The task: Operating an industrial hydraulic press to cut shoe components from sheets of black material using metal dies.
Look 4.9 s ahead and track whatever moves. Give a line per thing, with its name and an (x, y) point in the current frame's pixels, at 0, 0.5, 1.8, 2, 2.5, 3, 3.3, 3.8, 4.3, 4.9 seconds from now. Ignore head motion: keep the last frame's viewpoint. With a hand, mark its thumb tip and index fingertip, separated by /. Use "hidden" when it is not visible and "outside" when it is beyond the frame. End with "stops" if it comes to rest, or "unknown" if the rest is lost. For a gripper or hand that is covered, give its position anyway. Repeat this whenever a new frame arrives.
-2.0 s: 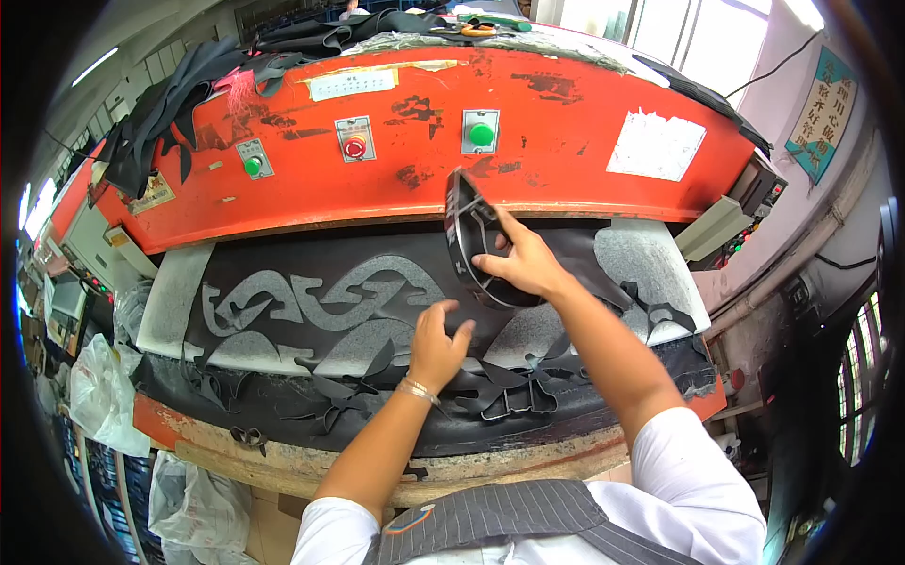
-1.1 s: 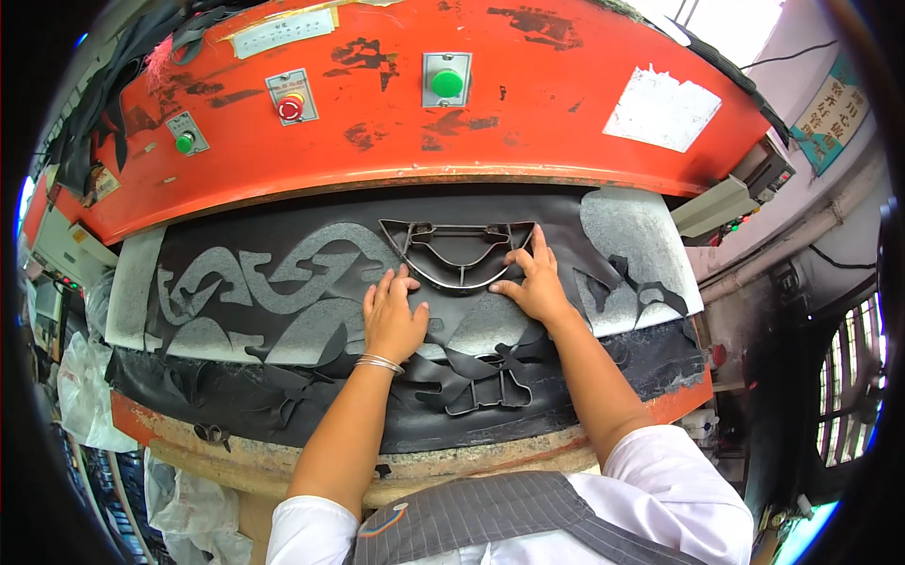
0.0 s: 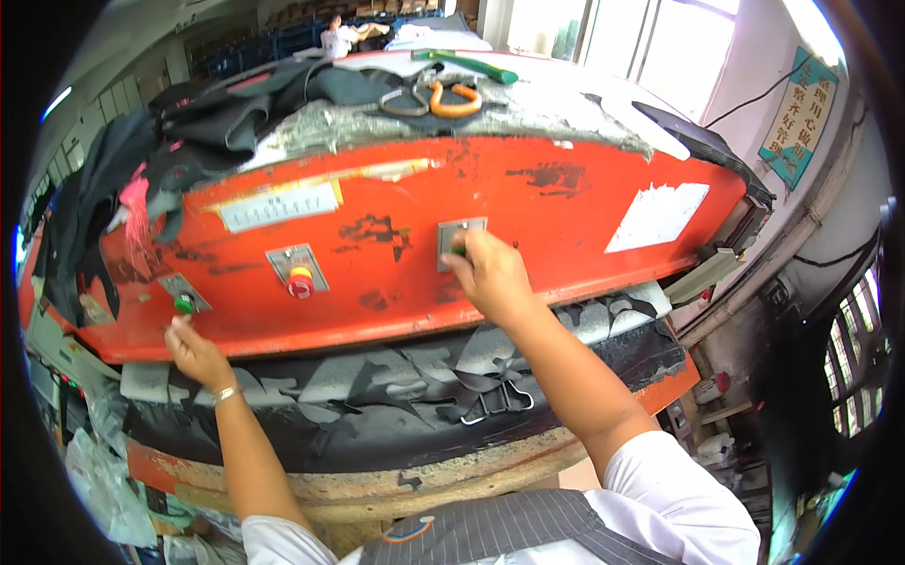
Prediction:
large curved metal cutting die: hidden hidden (457, 269) (471, 267) (479, 244) (483, 263) (483, 256) (490, 249) (490, 257) hidden
left hand: (178, 319)/(190, 317) (226, 336)/(235, 352) (452, 423)/(439, 431) (451, 354)/(445, 344) (448, 341)/(443, 324) (429, 302)/(421, 283) (427, 293)/(424, 286) (426, 288)/(422, 283) (426, 294)/(420, 285) (194, 230)/(168, 248)
right hand: (448, 264)/(461, 245) (453, 295)/(466, 284) (518, 410)/(514, 396) (445, 317)/(440, 311) (447, 251)/(442, 246) (509, 244)/(511, 243) (519, 260)/(518, 240) (534, 282)/(530, 247) (535, 285)/(534, 249) (441, 205)/(461, 191)

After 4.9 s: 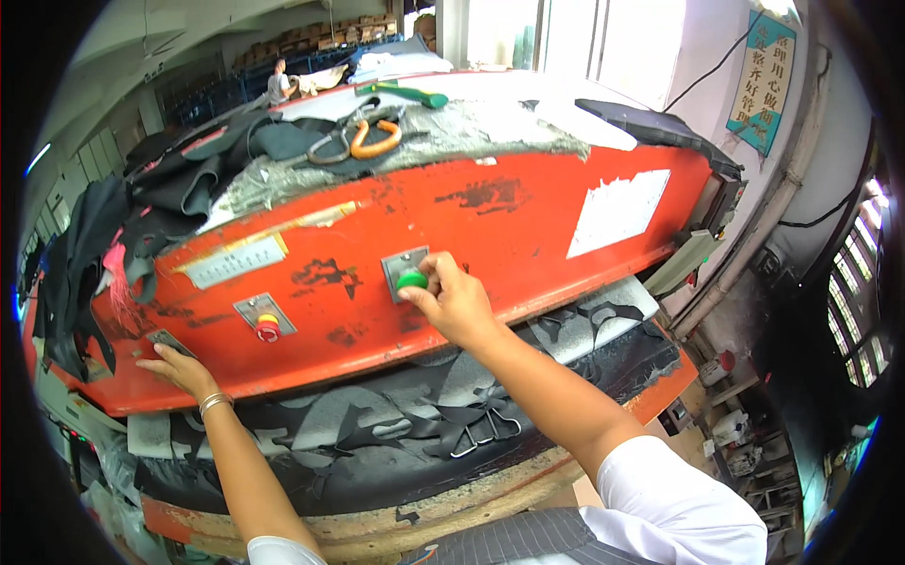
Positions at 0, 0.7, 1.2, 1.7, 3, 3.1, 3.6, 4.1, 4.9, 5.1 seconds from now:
large curved metal cutting die: hidden hidden hidden (480, 358) outside outside hidden hidden outside outside
left hand: (156, 346)/(138, 362) (436, 514)/(431, 513) (447, 523)/(436, 526) (514, 544)/(506, 547) outside outside outside outside unknown
right hand: (406, 294)/(427, 271) (504, 516)/(501, 488) (508, 497)/(505, 474) (511, 378)/(514, 328) outside outside outside outside outside/(480, 556) (479, 564)/(479, 549)

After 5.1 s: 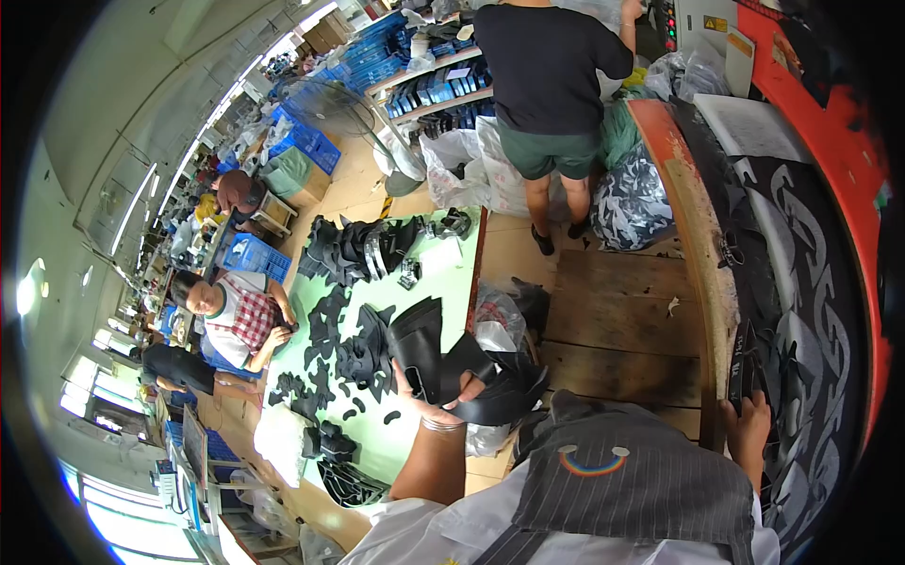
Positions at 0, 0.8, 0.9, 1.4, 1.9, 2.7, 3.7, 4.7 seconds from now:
large curved metal cutting die: (742, 364) (750, 377) (752, 373) (759, 372) (734, 357) (777, 333) (809, 283) (809, 283)
small curved metal cutting die: (731, 250) (731, 250) (731, 250) (731, 250) (731, 250) (731, 250) (722, 218) (771, 164)
stack of black cut shoe pieces: (455, 367) (496, 325) (506, 320) (379, 362) hidden hidden hidden hidden
left hand: (384, 362)/(415, 346) (463, 319)/(493, 326) (484, 324)/(500, 331) (409, 347)/(392, 343) (592, 304)/(596, 291) (721, 349)/(744, 331) (706, 235)/(719, 222) (735, 213)/(740, 205)
right hand: (728, 408)/(742, 412) (733, 407)/(748, 408) (738, 408)/(752, 410) (743, 403)/(757, 402) (701, 417)/(731, 408) (727, 476)/(734, 472) (723, 247)/(732, 224) (760, 186)/(776, 177)

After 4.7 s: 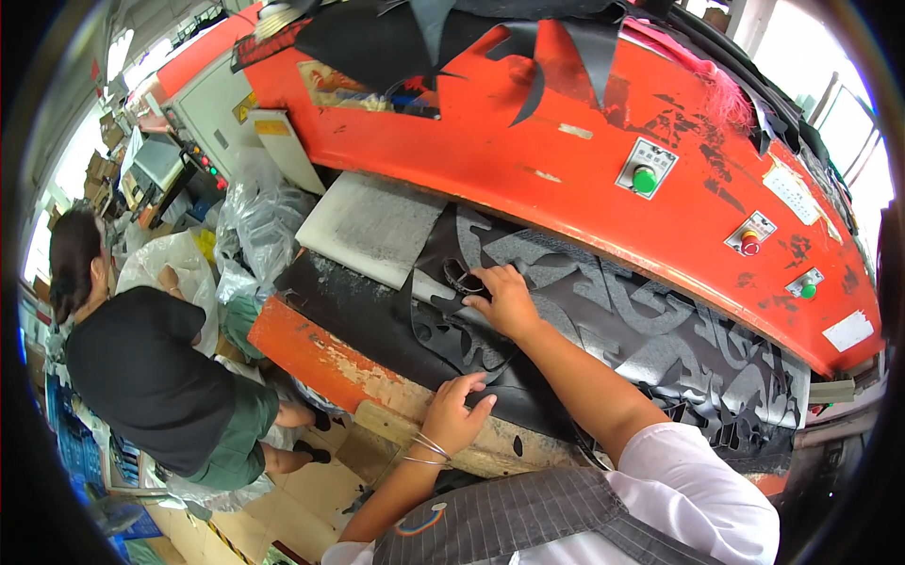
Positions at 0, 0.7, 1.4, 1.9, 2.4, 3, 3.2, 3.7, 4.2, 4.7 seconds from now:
small curved metal cutting die: (464, 278) hidden hidden (461, 246) (452, 216) (444, 212) (444, 212) (440, 208) (437, 203) (435, 200)
left hand: (490, 399)/(481, 375) (676, 196)/(661, 196) (521, 367)/(511, 368) (469, 344)/(463, 341) (432, 258)/(434, 231) (426, 232)/(429, 205) (546, 210)/(548, 202) (620, 258)/(605, 267) (464, 356)/(455, 358) (438, 252)/(437, 238)
right hand: (471, 307)/(476, 269) (814, 254)/(829, 265) (745, 222)/(756, 206) (470, 263)/(492, 237) (459, 230)/(480, 210) (481, 257)/(509, 217) (739, 232)/(761, 232) (822, 273)/(823, 286) (483, 199)/(489, 194) (432, 231)/(422, 218)

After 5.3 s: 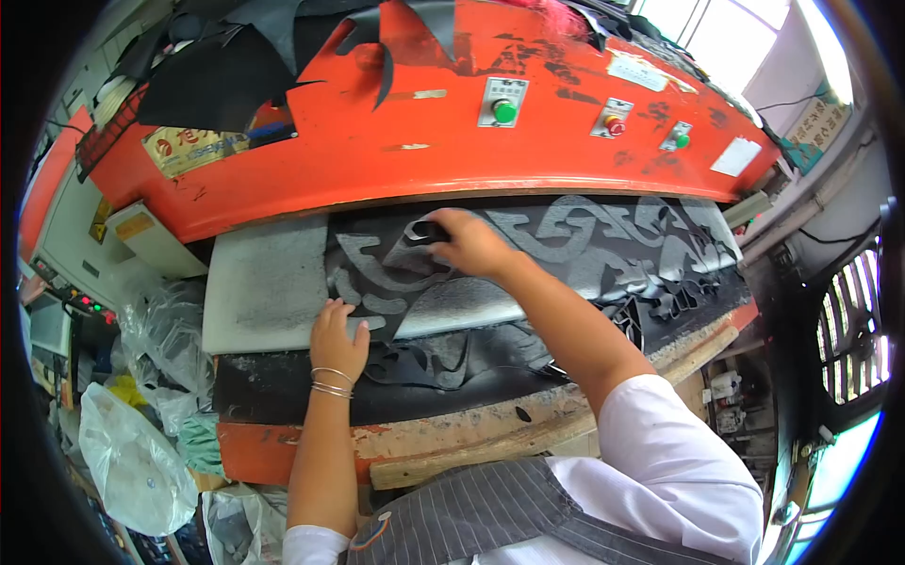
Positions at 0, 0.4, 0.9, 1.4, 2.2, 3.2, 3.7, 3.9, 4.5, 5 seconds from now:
small curved metal cutting die: (424, 232) (483, 266) (470, 269) (479, 260) (495, 243) (532, 239) (564, 235) hidden hidden hidden
left hand: (363, 321)/(351, 304) (454, 282)/(451, 269) (447, 273)/(440, 261) (556, 188)/(543, 197) (509, 414)/(499, 422) (510, 295)/(502, 279) (535, 178)/(527, 186) (549, 183)/(535, 198) (587, 395)/(575, 393) (589, 461)/(581, 459)
right hand: (437, 253)/(432, 224) (489, 286)/(493, 252) (509, 272)/(529, 228) (716, 159)/(724, 166) (485, 258)/(496, 241) (532, 270)/(527, 238) (699, 147)/(716, 140) (713, 157)/(730, 155) (607, 223)/(604, 207) (555, 299)/(547, 276)

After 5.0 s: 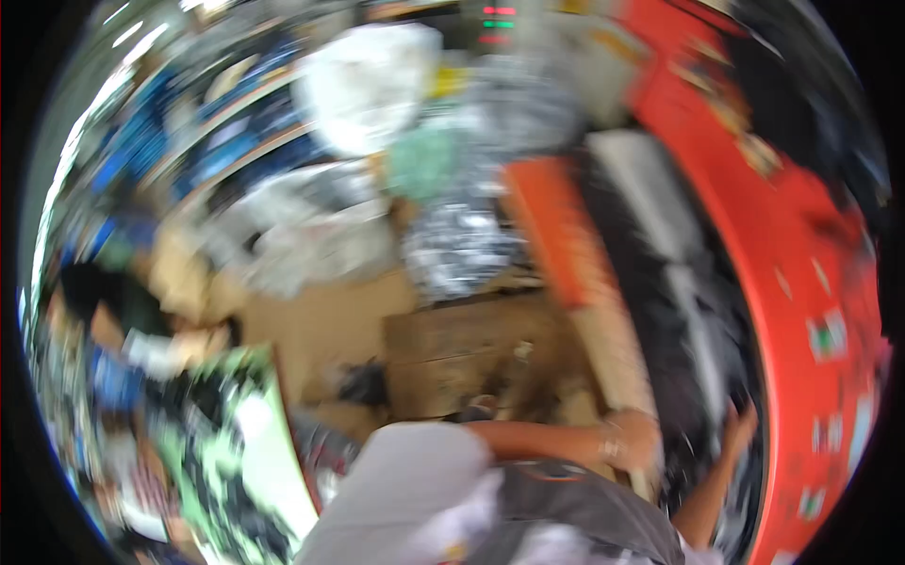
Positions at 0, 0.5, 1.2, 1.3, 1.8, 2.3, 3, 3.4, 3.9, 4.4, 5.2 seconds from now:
small curved metal cutting die: hidden (747, 412) (767, 445) (765, 447) hidden hidden (761, 437) (752, 469) (763, 471) stops
left hand: (632, 462)/(630, 456) (648, 396)/(644, 393) (652, 388)/(645, 386) (651, 378)/(642, 377) (821, 332)/(809, 328) (663, 431)/(653, 423) (655, 418)/(649, 416) (655, 419)/(650, 419) (780, 372)/(772, 369) (746, 445)/(738, 441) (713, 491)/(716, 483)
right hand: (731, 407)/(743, 397) (719, 410)/(735, 402) (743, 444)/(759, 440) (743, 446)/(759, 442) (799, 496)/(803, 497) (725, 475)/(727, 474) (747, 438)/(758, 438) (738, 470)/(749, 468) (781, 484)/(787, 489) (738, 504)/(741, 504) (727, 492)/(738, 485)

